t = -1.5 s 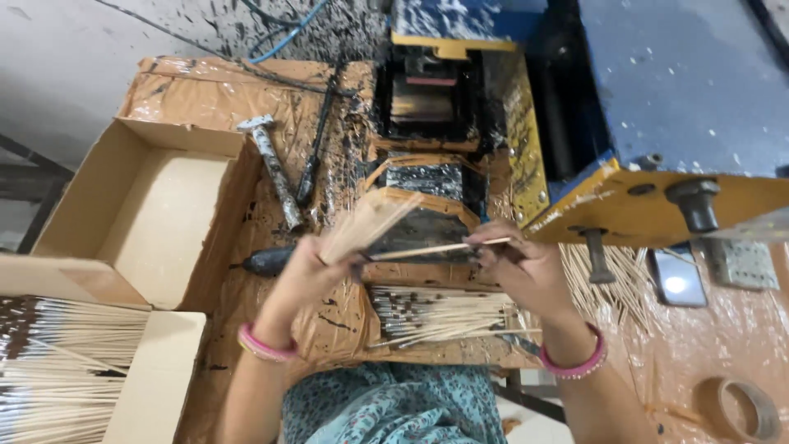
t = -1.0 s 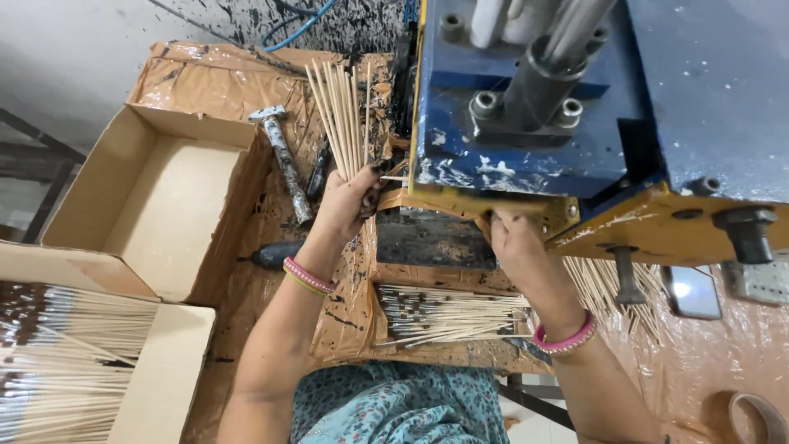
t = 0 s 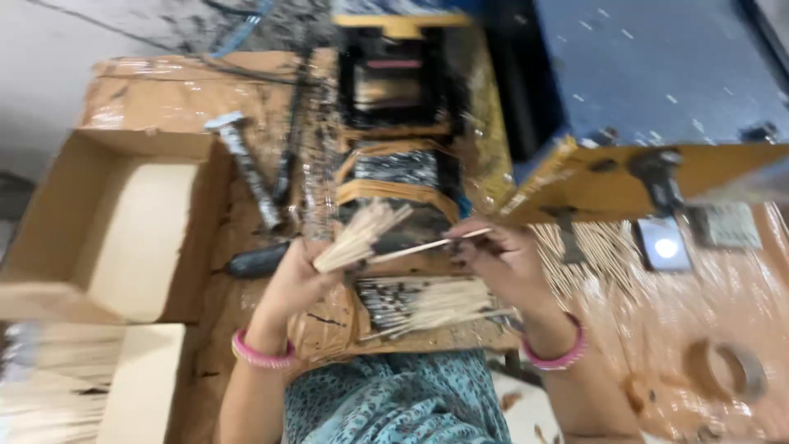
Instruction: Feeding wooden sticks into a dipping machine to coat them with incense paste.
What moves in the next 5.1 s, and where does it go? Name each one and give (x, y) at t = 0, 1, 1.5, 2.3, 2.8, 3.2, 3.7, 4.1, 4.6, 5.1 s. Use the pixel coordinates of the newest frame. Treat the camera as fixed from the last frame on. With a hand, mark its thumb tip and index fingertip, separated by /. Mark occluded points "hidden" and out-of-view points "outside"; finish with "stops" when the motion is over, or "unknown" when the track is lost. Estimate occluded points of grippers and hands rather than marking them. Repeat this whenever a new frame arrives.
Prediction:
bundle of wooden sticks: (360, 237) (243, 202) (362, 243) (310, 137) (332, 289) (293, 156) (295, 125) (233, 222) (345, 226) (308, 121)
thin wooden stick: (427, 247) (450, 195) hidden hidden hidden hidden hidden hidden hidden hidden
thin wooden stick: hidden hidden (419, 253) (400, 168) hidden hidden hidden hidden hidden hidden
thin wooden stick: hidden hidden hidden hidden hidden (390, 195) (352, 174) hidden hidden hidden
thin wooden stick: hidden hidden hidden hidden hidden hidden hidden hidden (407, 242) (359, 170)
left hand: (342, 270)/(355, 266) (290, 241)/(291, 235) (352, 276)/(362, 267) (343, 178)/(347, 194) (332, 291)/(332, 284) (315, 199)/(325, 196) (339, 161)/(335, 176) (285, 242)/(300, 239) (339, 263)/(351, 257) (338, 166)/(335, 177)
right hand: (463, 249)/(455, 235) (524, 243)/(521, 234) (457, 256)/(449, 242) (461, 179)/(450, 168) (501, 265)/(512, 238) (435, 192)/(423, 185) (451, 183)/(442, 168) (560, 237)/(558, 223) (460, 239)/(450, 228) (455, 191)/(447, 178)

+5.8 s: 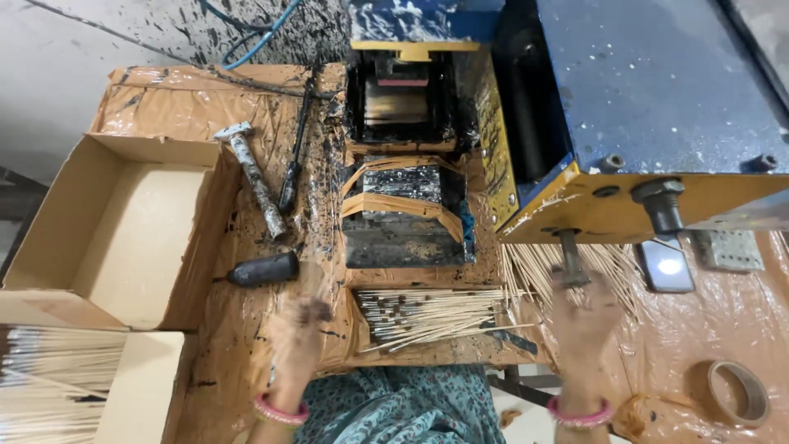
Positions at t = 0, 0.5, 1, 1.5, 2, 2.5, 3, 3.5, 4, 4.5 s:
bundle of wooden sticks: (306, 302) (270, 145) (303, 130) (298, 273) (278, 138) (302, 145) (285, 294) (280, 155) (300, 147) (265, 308)
thin wooden stick: hidden (374, 189) (388, 179) hidden hidden hidden hidden hidden hidden hidden
thin wooden stick: hidden hidden hidden hidden hidden hidden hidden (379, 195) (361, 185) hidden
left hand: (306, 296)/(313, 300) (320, 185)/(326, 188) (343, 169)/(342, 184) (326, 279)/(329, 284) (312, 185)/(320, 185) (337, 180)/(342, 191) (300, 295)/(308, 286) (312, 197)/(321, 201) (331, 181)/(336, 198) (285, 318)/(284, 311)
right hand: (558, 280)/(565, 256) (437, 197)/(417, 185) (456, 197)/(451, 190) (551, 274)/(554, 262) (441, 195)/(417, 188) (454, 206)/(450, 195) (554, 279)/(557, 269) (428, 207)/(413, 197) (457, 205)/(452, 193) (561, 284)/(556, 262)

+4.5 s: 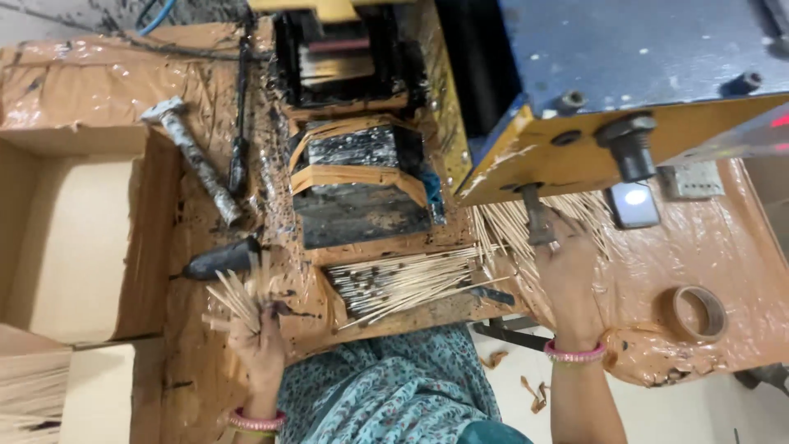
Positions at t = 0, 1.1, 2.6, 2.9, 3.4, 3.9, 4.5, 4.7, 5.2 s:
bundle of wooden sticks: (244, 300) (326, 291) (261, 124) (278, 274) (311, 221) (255, 111) (190, 235) (357, 240) (232, 100)
thin wooden stick: hidden hidden hidden hidden (381, 228) (360, 145) hidden hidden hidden
left hand: (267, 306)/(265, 300) (311, 285)/(326, 278) (301, 157)/(314, 162) (287, 283)/(294, 268) (310, 257)/(318, 260) (301, 142)/(305, 156) (237, 247)/(243, 230) (334, 276)/(343, 268) (289, 137)/(289, 153)
right hand: (546, 237)/(539, 215) (383, 270)/(371, 231) (433, 165)/(427, 148) (508, 211)/(506, 196) (432, 216)/(423, 209) (432, 163)/(410, 137) (551, 204)/(548, 186) (477, 249)/(474, 221) (423, 145)/(393, 133)

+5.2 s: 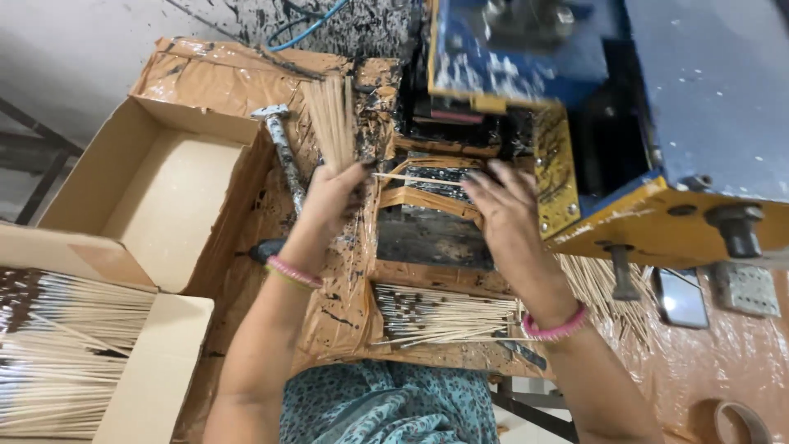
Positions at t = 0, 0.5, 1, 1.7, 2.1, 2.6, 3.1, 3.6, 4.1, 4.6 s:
bundle of wooden sticks: (333, 127) (330, 143) (297, 238) (339, 138) (336, 166) (351, 152) (345, 145) (328, 187) (384, 296) (342, 140)
left hand: (370, 168)/(366, 181) (371, 176)/(372, 183) (325, 262)/(334, 261) (364, 182)/(363, 196) (365, 193)/(369, 209) (369, 179)/(373, 199) (367, 179)/(372, 194) (351, 215)/(360, 219) (356, 314)/(363, 314) (377, 178)/(380, 188)
right hand: (492, 201)/(467, 185) (486, 202)/(481, 196) (564, 293)/(567, 274) (481, 201)/(466, 187) (486, 214)/(477, 199) (493, 224)/(485, 189) (492, 220)/(484, 185) (491, 219)/(487, 204) (501, 303)/(490, 266) (494, 210)/(474, 190)

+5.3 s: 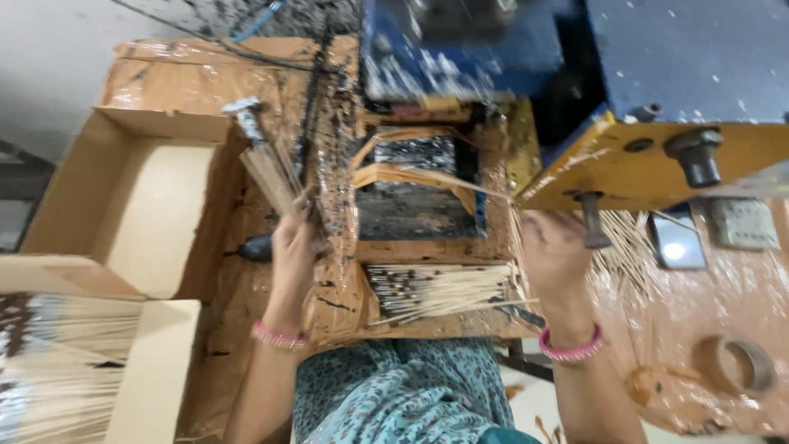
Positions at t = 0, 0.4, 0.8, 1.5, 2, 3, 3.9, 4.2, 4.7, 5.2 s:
bundle of wooden sticks: (276, 179) (418, 264) (316, 126) (308, 172) (401, 268) (311, 150) (323, 102) (334, 116) (283, 212) (335, 187)
thin wooden stick: hidden hidden (392, 165) (440, 175) hidden hidden hidden hidden hidden hidden
thin wooden stick: hidden hidden hidden hidden (444, 260) (424, 172) hidden hidden hidden hidden
thin wooden stick: hidden hidden hidden hidden hidden hidden (401, 151) (379, 157) hidden hidden
left hand: (310, 211)/(319, 198) (407, 284)/(414, 280) (333, 162)/(338, 186) (331, 195)/(350, 190) (369, 285)/(370, 281) (334, 176)/(343, 163) (347, 140)/(353, 153) (361, 147)/(361, 165) (298, 237)/(301, 229) (347, 207)/(353, 226)
right hand: (530, 217)/(520, 201) (475, 279)/(472, 242) (457, 182)/(436, 167) (520, 207)/(514, 193) (463, 268)/(454, 242) (492, 193)/(482, 178) (467, 171)/(444, 149) (477, 182)/(473, 168) (583, 239)/(585, 221) (473, 207)/(466, 197)

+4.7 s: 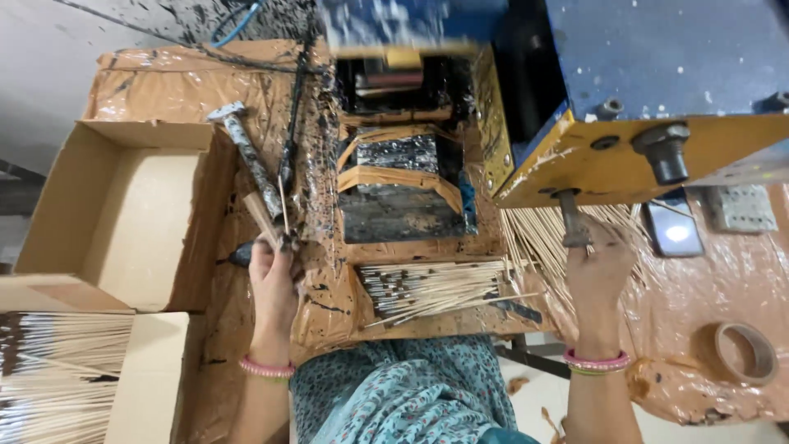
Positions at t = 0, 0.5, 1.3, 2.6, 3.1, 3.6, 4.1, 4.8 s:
bundle of wooden sticks: (269, 220) (317, 192) (291, 150) hidden hidden hidden hidden hidden
thin wooden stick: hidden (397, 210) (385, 155) hidden hidden hidden hidden hidden
thin wooden stick: hidden hidden hidden (306, 117) (285, 202) (376, 195) (361, 157) (342, 300)
left hand: (285, 244)/(288, 236) (331, 212)/(339, 232) (321, 168)/(339, 185) (337, 151)/(339, 171) (286, 237)/(295, 223) (310, 192)/(317, 213) (338, 149)/(337, 160) (51, 416)/(38, 402)
right hand: (576, 233)/(577, 214) (460, 207)/(452, 197) (459, 169)/(444, 158) (462, 183)/(454, 180) (586, 237)/(587, 225) (444, 193)/(426, 186) (460, 180)/(453, 173) (433, 278)/(414, 271)

